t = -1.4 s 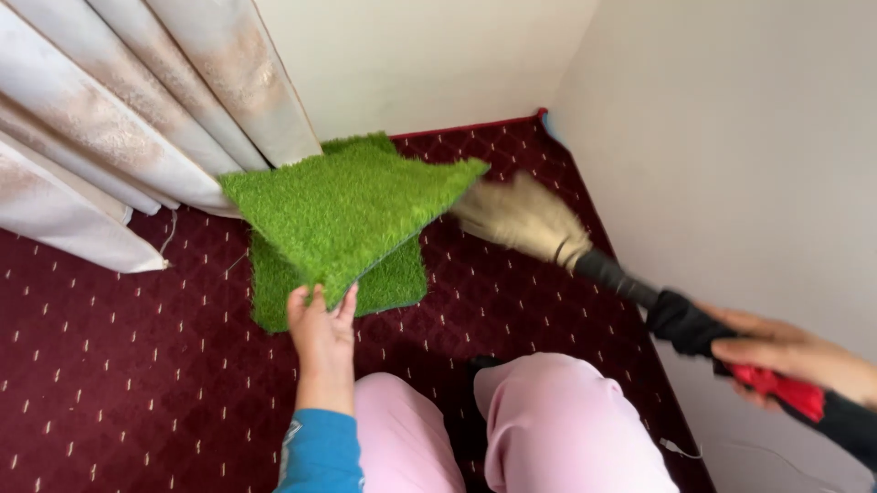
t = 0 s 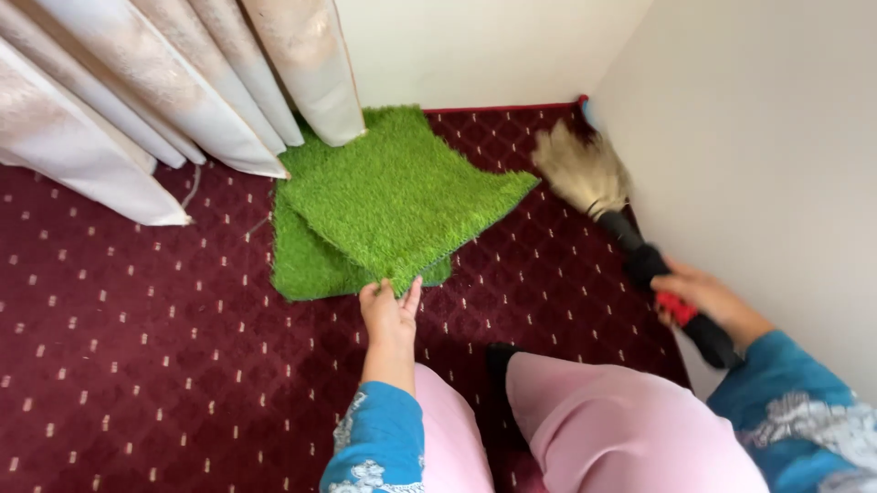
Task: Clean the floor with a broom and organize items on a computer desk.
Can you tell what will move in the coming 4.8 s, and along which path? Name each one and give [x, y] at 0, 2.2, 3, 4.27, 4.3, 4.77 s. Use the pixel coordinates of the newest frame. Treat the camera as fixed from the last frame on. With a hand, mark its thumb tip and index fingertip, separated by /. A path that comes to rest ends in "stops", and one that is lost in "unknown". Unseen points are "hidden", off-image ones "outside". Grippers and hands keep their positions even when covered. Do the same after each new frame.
green artificial grass mat: [395, 203] outside outside outside outside outside
straw hand broom with black and red handle: [623, 236] [275, 405] [229, 302] outside [105, 475] [146, 434]
left hand: [385, 280]/[379, 277] outside outside outside outside outside
right hand: [658, 285]/[648, 268] [445, 335]/[396, 300] [368, 339]/[325, 294] outside outside outside/[266, 461]

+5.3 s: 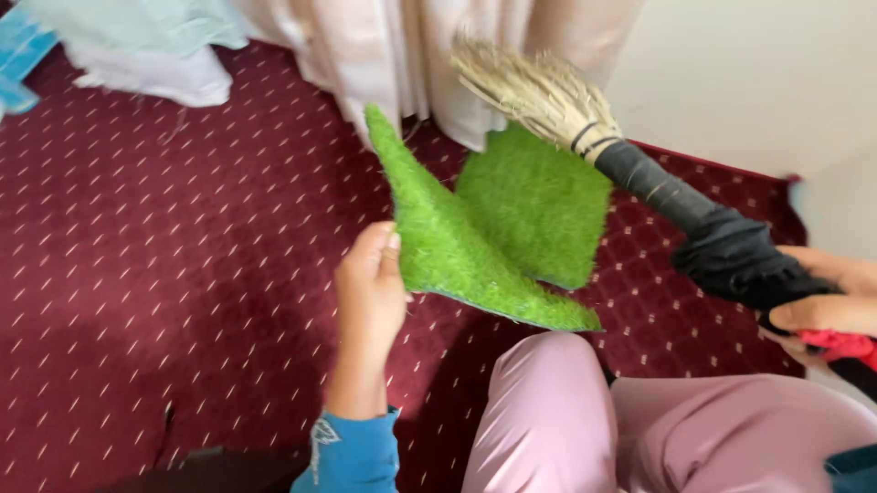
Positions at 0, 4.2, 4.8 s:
green artificial grass mat: [452, 246] [680, 236] [674, 214]
straw hand broom with black and red handle: [655, 185] [873, 251] [747, 303]
left hand: [394, 236]/[399, 223] [630, 283]/[604, 278] [592, 366]/[587, 351]
right hand: [779, 328]/[746, 293] outside [793, 410]/[795, 381]

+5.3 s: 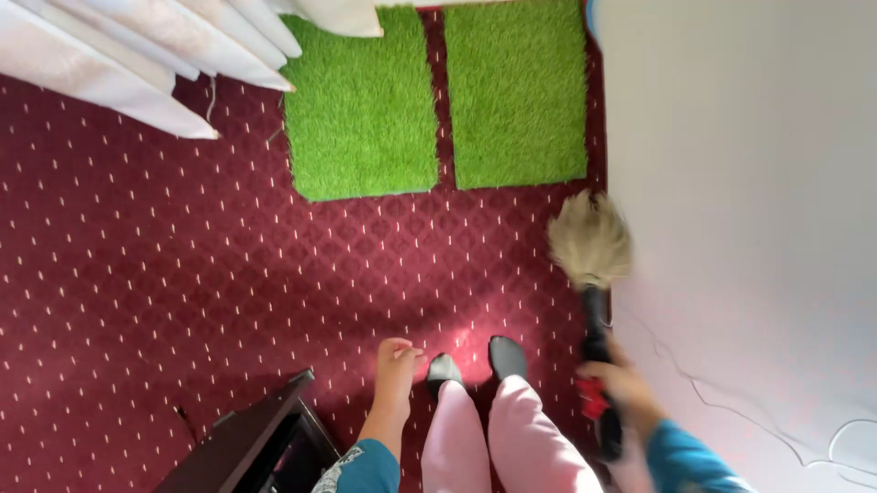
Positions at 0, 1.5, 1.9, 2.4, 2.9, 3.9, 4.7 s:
straw hand broom with black and red handle: [593, 308] [382, 308] [372, 275] [192, 391] [74, 404] outside outside
left hand: [413, 353]/[409, 343] [310, 374]/[301, 366] [304, 374]/[295, 368] [224, 396]/[207, 392] [177, 402]/[161, 402] [68, 368]/[49, 370] outside
right hand: [583, 368]/[590, 333] [452, 362]/[443, 329] [483, 340]/[474, 291] [359, 437]/[335, 387] [260, 405]/[261, 369] [156, 311]/[147, 295] [110, 327]/[109, 299]

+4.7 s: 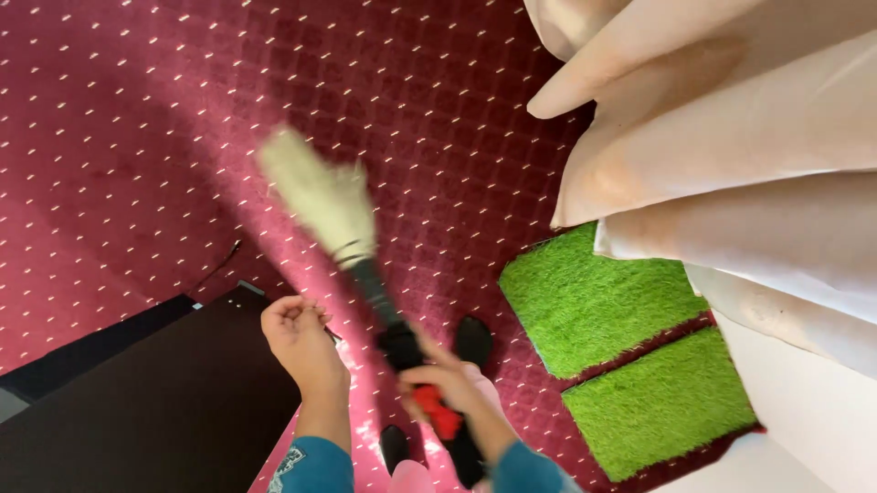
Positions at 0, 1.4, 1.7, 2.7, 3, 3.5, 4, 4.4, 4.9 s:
straw hand broom with black and red handle: [373, 290] [385, 271] [436, 300] [422, 194] stops
small dark computer desk: [151, 408] [151, 408] [151, 408] [151, 408] [151, 408] [151, 408] [151, 408] [245, 439] [232, 454]
left hand: [311, 306]/[300, 300] [282, 303]/[269, 298] [299, 315]/[287, 304] outside/[298, 455] outside outside outside outside outside
right hand: [410, 380]/[412, 323] [408, 350]/[406, 321] [412, 341]/[423, 336] [358, 386]/[352, 358] outside outside [292, 390]/[297, 389] [313, 313]/[331, 297] [270, 291]/[296, 279]

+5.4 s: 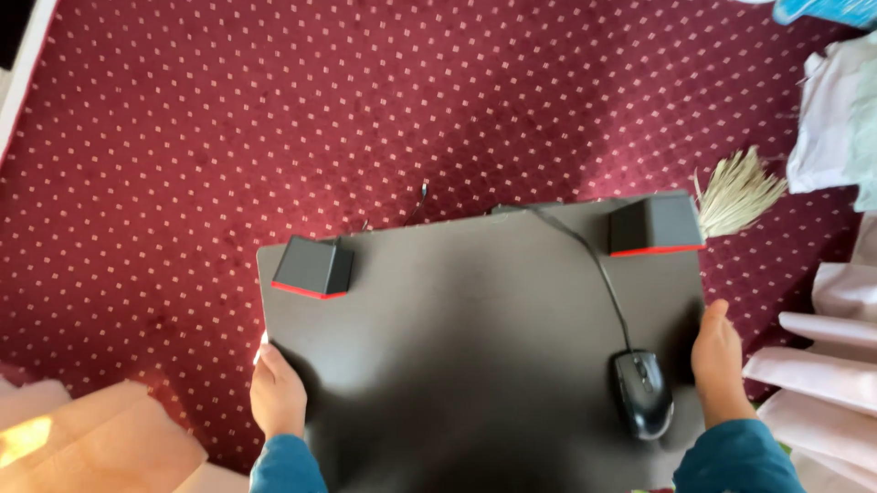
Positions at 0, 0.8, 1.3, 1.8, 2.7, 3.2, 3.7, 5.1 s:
small dark computer desk: [486, 349] [488, 370] [470, 374] [469, 369] [504, 353] [600, 490] outside outside
left hand: [265, 346]/[274, 347] [281, 339]/[288, 356] [275, 346]/[278, 371] [275, 327]/[276, 351] [393, 197]/[374, 217] [587, 297]/[542, 294] [770, 437]/[709, 405] outside
right hand: [719, 301]/[695, 314] [703, 327]/[691, 332] [691, 322]/[689, 334] [687, 351]/[684, 363] [700, 490]/outside outside outside outside

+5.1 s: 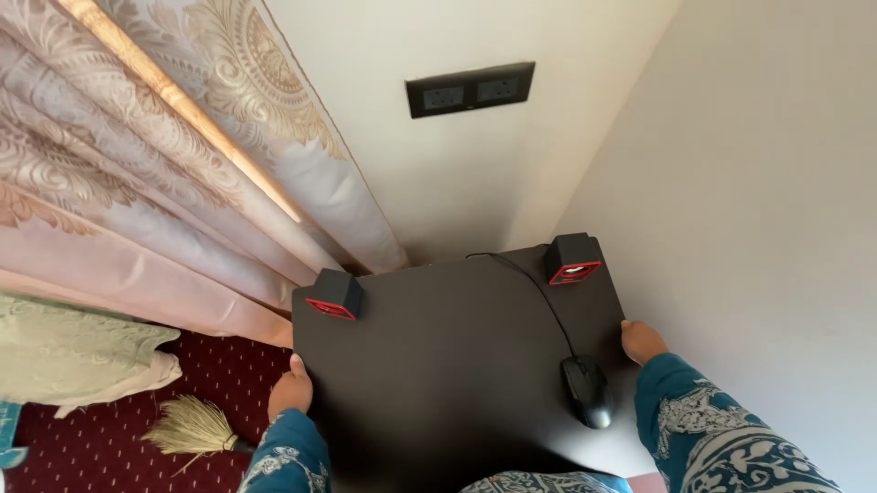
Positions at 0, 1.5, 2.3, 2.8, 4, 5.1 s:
small dark computer desk: [459, 370] [462, 317] [475, 295] [469, 271] [466, 339] hidden
left hand: [292, 356]/[299, 378] [310, 308]/[312, 332] [317, 326]/[318, 344] [322, 305]/[319, 309] outside outside
right hand: [622, 317]/[628, 330] [611, 288]/[617, 305] [632, 293]/[633, 299] [632, 316]/[629, 307] [526, 475]/[511, 466] outside

